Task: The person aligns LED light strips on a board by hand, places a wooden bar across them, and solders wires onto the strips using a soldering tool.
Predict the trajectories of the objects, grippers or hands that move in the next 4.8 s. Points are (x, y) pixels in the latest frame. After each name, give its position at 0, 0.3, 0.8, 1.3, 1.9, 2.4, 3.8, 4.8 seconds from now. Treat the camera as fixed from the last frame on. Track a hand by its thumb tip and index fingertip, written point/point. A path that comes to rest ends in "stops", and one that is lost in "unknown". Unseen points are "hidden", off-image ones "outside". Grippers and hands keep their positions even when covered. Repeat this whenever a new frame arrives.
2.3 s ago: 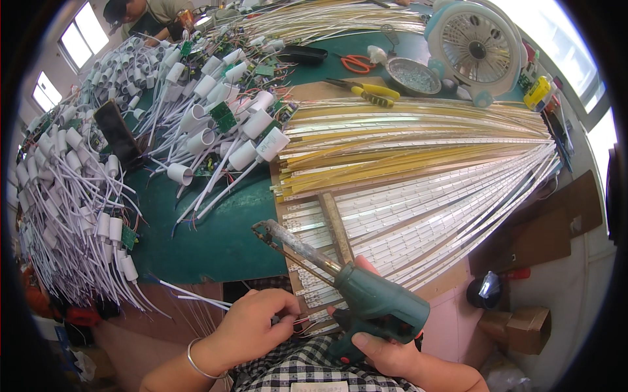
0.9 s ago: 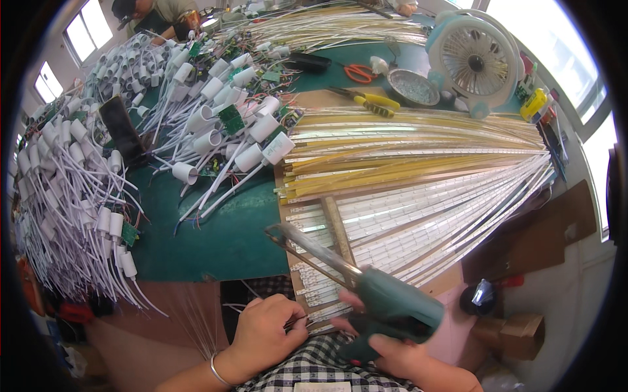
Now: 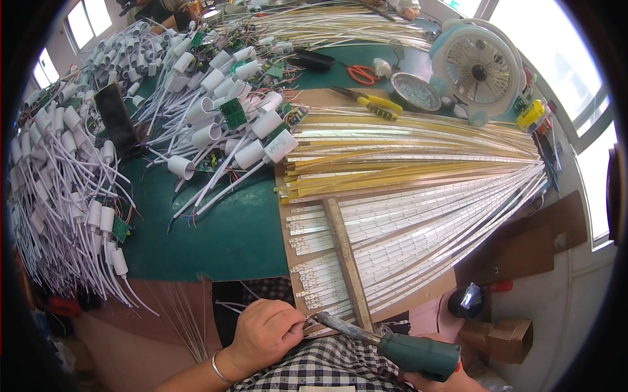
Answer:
green soldering gun: (407, 352) (412, 349) (414, 356) (411, 356) (410, 354) (406, 358) (425, 345) (374, 299)
right hand: (400, 373)/(402, 341) (400, 370)/(403, 340) (403, 371)/(411, 342) (397, 371)/(402, 346) (396, 370)/(401, 348) (393, 373)/(399, 347) (403, 363)/(408, 338) (356, 334)/(358, 263)

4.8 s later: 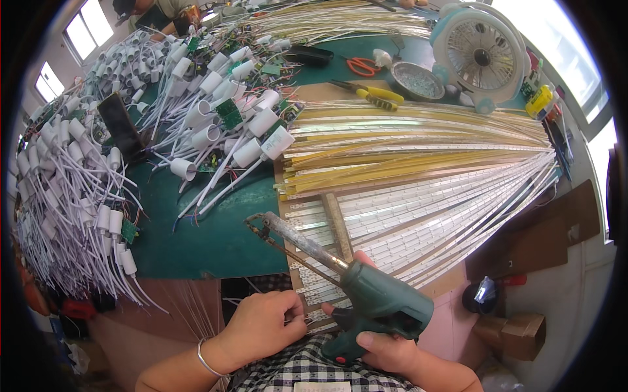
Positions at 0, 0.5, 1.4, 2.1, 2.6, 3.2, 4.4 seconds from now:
green soldering gun: (375, 297) (373, 295) (433, 351) (408, 358) (428, 350) (450, 322) (447, 320)
right hand: (354, 333)/(360, 259) (353, 331)/(361, 260) (415, 370)/(412, 343) (397, 374)/(401, 349) (407, 364)/(413, 339) (440, 343)/(441, 307) (426, 343)/(425, 315)

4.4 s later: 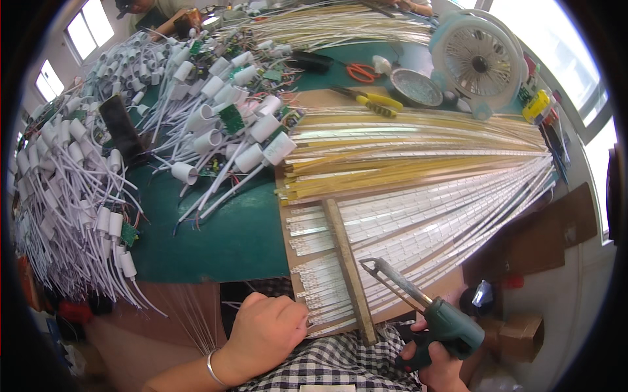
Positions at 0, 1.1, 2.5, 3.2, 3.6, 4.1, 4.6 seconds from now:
green soldering gun: (446, 322) (455, 304) (447, 304) (441, 318) (438, 324) (428, 341) (415, 357)
white end cap with driver board and cable: (239, 307) (267, 311) (267, 311) hidden hidden hidden hidden
white end cap with driver board and cable: hidden hidden (227, 253) (236, 282) (229, 292) stops
left hand: (300, 322)/(301, 319) (230, 209)/(225, 201) (282, 290)/(288, 285) (303, 328)/(301, 321) (301, 322)/(300, 316) (301, 314)/(297, 315) (303, 312)/(299, 313)
right hand: (425, 345)/(423, 317) (437, 325)/(442, 296) (429, 322)/(437, 295) (434, 339)/(430, 309) (417, 346)/(410, 324) (405, 359)/(408, 334) (394, 370)/(406, 340)

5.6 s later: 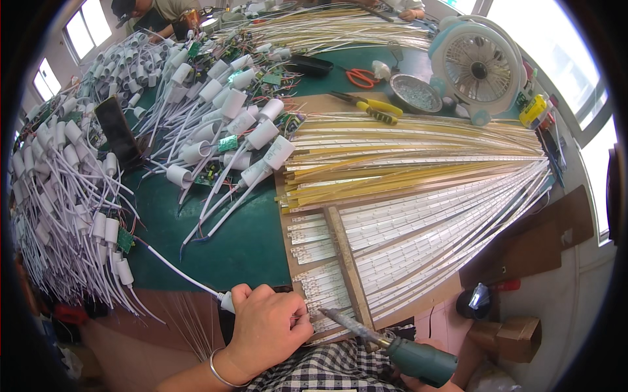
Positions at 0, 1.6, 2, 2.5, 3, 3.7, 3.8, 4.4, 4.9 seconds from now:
green soldering gun: (411, 357) (423, 348) (390, 295) (375, 296) (377, 293) (416, 360) (411, 360) (409, 357) (429, 347)
right hand: (390, 368)/(400, 348) (398, 366)/(408, 335) (387, 334)/(364, 282) (358, 332)/(356, 260) (358, 332)/(357, 265) (395, 373)/(405, 349) (393, 373)/(403, 351) (394, 371)/(401, 349) (403, 367)/(406, 344)

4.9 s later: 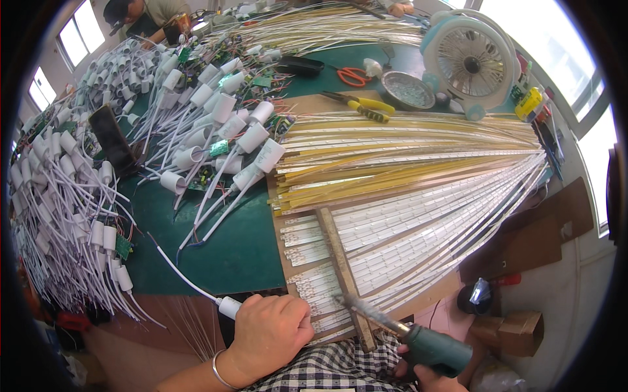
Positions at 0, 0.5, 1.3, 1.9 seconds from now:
green soldering gun: (428, 346) (458, 321) (453, 317) (473, 296)
right hand: (401, 366)/(404, 343) (451, 342)/(440, 315) (445, 337)/(434, 314) (463, 317)/(456, 288)

